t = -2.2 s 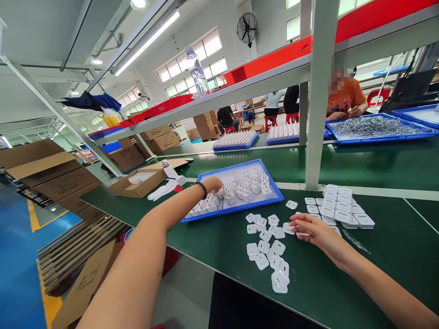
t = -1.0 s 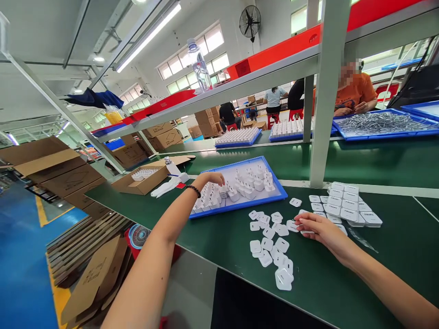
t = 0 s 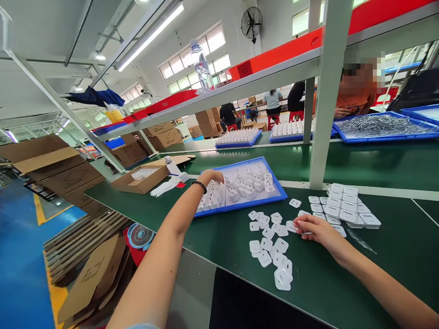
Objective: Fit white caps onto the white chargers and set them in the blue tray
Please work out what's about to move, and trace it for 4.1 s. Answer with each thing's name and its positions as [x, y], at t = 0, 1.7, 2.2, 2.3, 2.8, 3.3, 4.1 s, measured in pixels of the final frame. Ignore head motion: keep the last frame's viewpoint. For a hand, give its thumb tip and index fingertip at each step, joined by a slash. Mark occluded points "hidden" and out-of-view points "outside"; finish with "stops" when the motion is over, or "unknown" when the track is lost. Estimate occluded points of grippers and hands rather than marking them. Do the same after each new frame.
right hand: [294, 221]/[295, 223] [292, 221]/[292, 227] [293, 221]/[292, 227] [292, 221]/[293, 227] [293, 222]/[292, 227] [293, 222]/[292, 228] [273, 210]/[274, 209]

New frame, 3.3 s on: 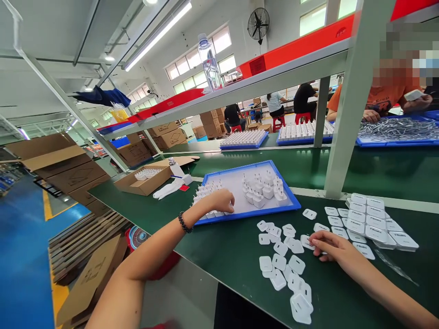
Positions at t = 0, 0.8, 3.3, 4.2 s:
left hand: [232, 211]/[233, 209] [243, 197]/[253, 187] [230, 184]/[230, 183] [255, 191]/[266, 179]
right hand: [311, 237]/[308, 243] [289, 222]/[288, 221] [236, 201]/[229, 191] unknown

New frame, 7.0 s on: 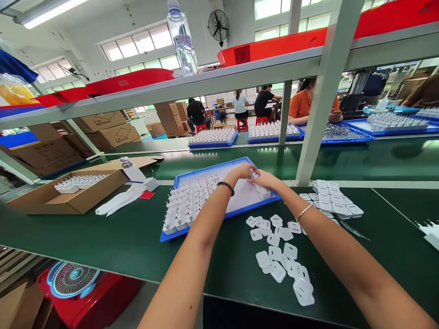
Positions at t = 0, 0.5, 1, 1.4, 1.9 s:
row of white chargers: [258, 183] [244, 195] [234, 195] [231, 203] [223, 202]
left hand: [256, 177]/[256, 174] [234, 181]/[236, 179] [224, 196]/[233, 192] [222, 211]/[229, 203] [215, 192]/[223, 185]
right hand: [251, 180]/[254, 177] [236, 191]/[237, 188] [236, 196]/[236, 191] [225, 199]/[226, 196] [225, 202]/[225, 200]

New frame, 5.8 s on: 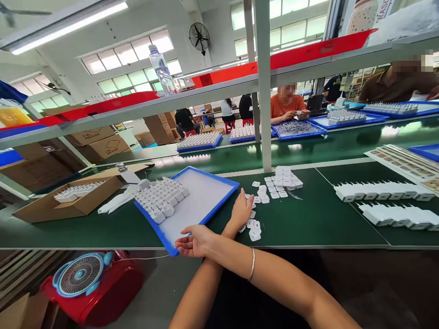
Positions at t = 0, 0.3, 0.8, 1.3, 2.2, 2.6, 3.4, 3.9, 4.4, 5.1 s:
pair of white chargers: [422, 219] [422, 219] [422, 219] [414, 212] [244, 251] [248, 251] [257, 253] [257, 255] stops
white square cap: hidden hidden hidden hidden [255, 203] [254, 207] [254, 230] stops
left hand: [251, 195]/[243, 190] [250, 213]/[238, 195] unknown

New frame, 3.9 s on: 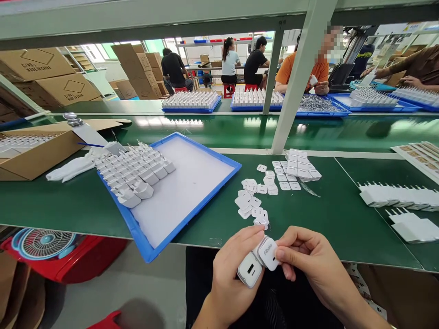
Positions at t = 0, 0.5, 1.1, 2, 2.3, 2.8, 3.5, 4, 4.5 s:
pair of white chargers: [259, 263] [261, 265] [260, 266] [249, 257] [238, 255] [248, 251] [255, 249] [257, 253] [262, 254]
white square cap: [270, 253] [272, 257] [273, 255] [259, 247] [247, 245] [255, 240] [260, 237] [261, 239] [265, 240]
white square cap: hidden hidden [263, 221] [263, 221] [263, 220] [278, 227] [260, 259] [256, 260] [256, 259]
left hand: [262, 259]/[266, 237] [264, 261]/[270, 240] [267, 260]/[272, 239] [267, 258]/[261, 236] [254, 254]/[249, 234] [257, 248]/[254, 227] [262, 253]/[252, 223] [264, 253]/[258, 227] [265, 252]/[264, 228]
right hand: [273, 256]/[281, 255] [274, 260]/[288, 254] [273, 259]/[291, 255] [264, 240]/[270, 237] [263, 224]/[266, 216] [273, 238]/[281, 237] [259, 272]/[268, 276] [259, 261]/[268, 276] [259, 262]/[269, 275]

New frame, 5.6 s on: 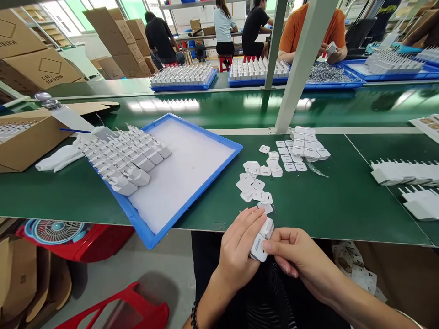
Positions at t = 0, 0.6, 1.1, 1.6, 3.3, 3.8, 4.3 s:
pair of white chargers: [262, 239] [257, 232] [255, 239] [183, 193] [150, 165] hidden hidden
white square cap: [260, 248] [254, 240] [250, 251] hidden hidden hidden hidden
left hand: [262, 238]/[268, 218] [260, 229]/[262, 211] [264, 235]/[250, 217] [181, 193]/[191, 180] [154, 172]/[168, 168] [237, 203]/[251, 197] [244, 212]/[256, 199]
right hand: [259, 242]/[280, 259] [255, 235]/[277, 248] [238, 239]/[258, 236] [243, 236]/[241, 230] [305, 273]/[293, 260] unknown

